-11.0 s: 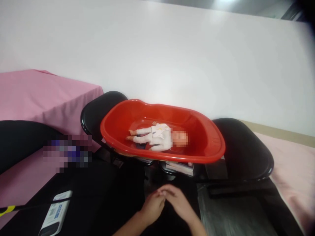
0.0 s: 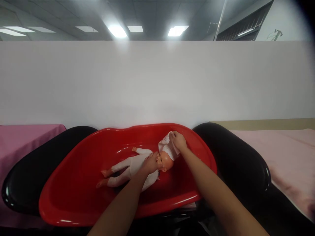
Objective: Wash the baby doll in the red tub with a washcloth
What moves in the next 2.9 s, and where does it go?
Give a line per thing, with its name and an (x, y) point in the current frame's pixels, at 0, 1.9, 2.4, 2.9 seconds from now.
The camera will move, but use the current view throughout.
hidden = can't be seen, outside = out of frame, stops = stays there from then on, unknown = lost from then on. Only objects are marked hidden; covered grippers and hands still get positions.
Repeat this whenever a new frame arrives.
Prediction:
white patterned washcloth: (168, 145) hidden (162, 161) (162, 148)

